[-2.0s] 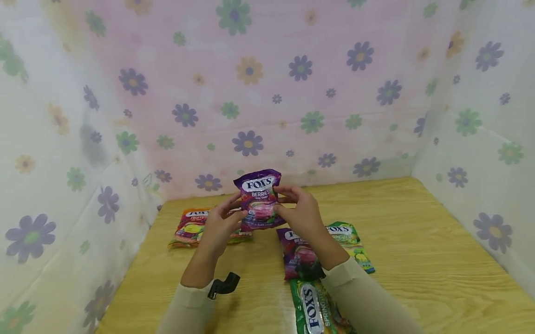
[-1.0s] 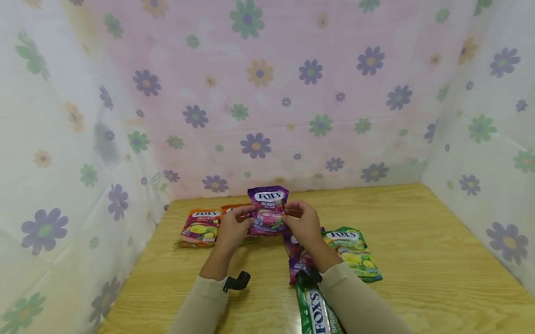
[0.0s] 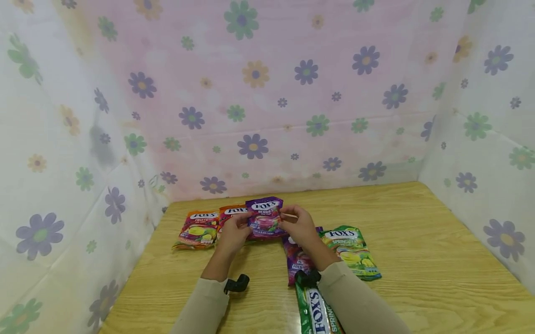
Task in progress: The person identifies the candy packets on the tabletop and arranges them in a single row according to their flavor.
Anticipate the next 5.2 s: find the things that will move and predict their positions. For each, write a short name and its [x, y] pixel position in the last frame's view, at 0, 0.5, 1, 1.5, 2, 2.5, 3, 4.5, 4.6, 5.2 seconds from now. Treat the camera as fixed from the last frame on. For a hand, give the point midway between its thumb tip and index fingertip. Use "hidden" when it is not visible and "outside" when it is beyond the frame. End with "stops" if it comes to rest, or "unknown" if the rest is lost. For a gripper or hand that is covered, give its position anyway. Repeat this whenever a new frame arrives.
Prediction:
left hand: [247, 220] [248, 221] [248, 222] [248, 222] [247, 222] [245, 219] [262, 222] [275, 239] [275, 240] [277, 243]
right hand: [274, 217] [273, 219] [271, 221] [272, 223] [272, 222] [275, 215] [278, 217] [315, 238] [316, 238] [319, 237]

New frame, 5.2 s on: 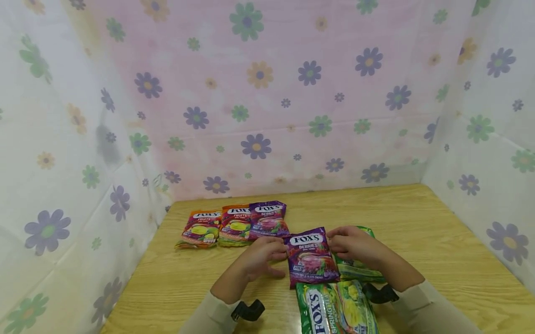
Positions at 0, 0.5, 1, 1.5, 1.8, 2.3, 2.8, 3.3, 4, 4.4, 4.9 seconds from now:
purple Fox's berries candy packet: [311, 257] [311, 256] [312, 256] [313, 254] [313, 253] [313, 253] [312, 249] [311, 245] [310, 225] [310, 212] [311, 196]
left hand: [280, 243] [282, 246] [282, 245] [283, 243] [283, 243] [284, 242] [282, 240] [281, 237] [280, 222] [281, 209] [283, 197]
right hand: [322, 237] [321, 239] [322, 237] [322, 236] [321, 235] [321, 234] [322, 231] [323, 228] [322, 211] [321, 199] [321, 188]

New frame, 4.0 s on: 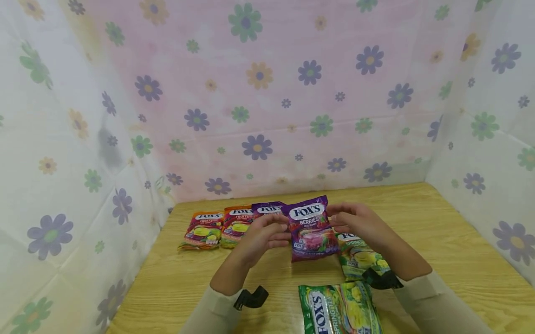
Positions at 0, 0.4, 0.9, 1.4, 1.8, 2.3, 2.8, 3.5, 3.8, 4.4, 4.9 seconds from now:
purple Fox's berries candy packet: [310, 228] [310, 215] [311, 199] [306, 198] [306, 202] [304, 208] [307, 214] [306, 219] stops
left hand: [282, 223] [282, 211] [284, 198] [282, 198] [283, 202] [284, 206] [286, 209] [286, 212] stops
right hand: [324, 213] [323, 200] [323, 189] [318, 193] [316, 197] [314, 202] [314, 206] [311, 210] stops

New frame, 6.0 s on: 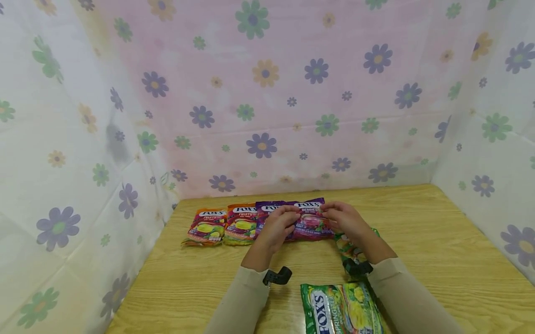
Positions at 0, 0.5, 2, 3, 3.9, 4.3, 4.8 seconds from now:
green Fox's candy packet: [356, 254] [356, 254] [356, 254] [356, 254] [371, 257] [373, 256] [374, 252]
left hand: [293, 212] [298, 213] [328, 232] [329, 237] [331, 241] [335, 241] [335, 236]
right hand: [317, 209] [319, 207] [374, 215] [379, 243] [381, 250] [382, 249] [382, 243]

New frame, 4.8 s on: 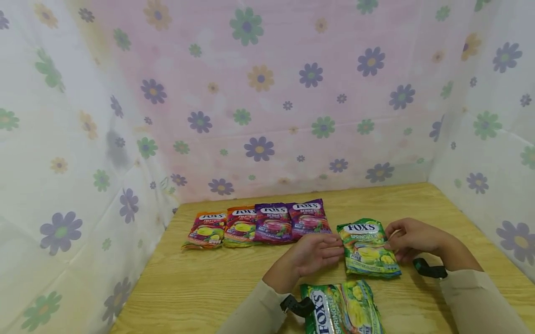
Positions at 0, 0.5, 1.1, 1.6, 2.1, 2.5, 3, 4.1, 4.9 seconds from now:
green Fox's candy packet: [368, 249] [363, 238] [357, 223] [352, 212] [350, 213] [350, 214] [348, 218] stops
left hand: [332, 236] [328, 232] [323, 221] [321, 210] [321, 208] [323, 208] [321, 210] [320, 211] [321, 221]
right hand: [379, 242] [376, 231] [367, 214] [361, 203] [358, 204] [359, 205] [356, 210] [357, 214] [361, 214]

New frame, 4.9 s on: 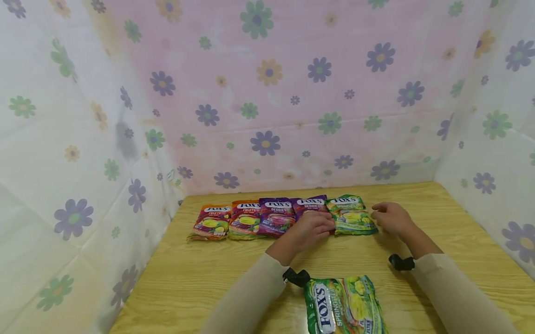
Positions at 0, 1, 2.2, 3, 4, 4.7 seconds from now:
green Fox's candy packet: [344, 306] [344, 306] [342, 284] [345, 275] [343, 269] [348, 263]
left hand: [325, 216] [308, 246] [299, 245] [308, 265] [312, 263] [317, 253]
right hand: [365, 211] [331, 266] [342, 261] [354, 258] [354, 256] [359, 249]

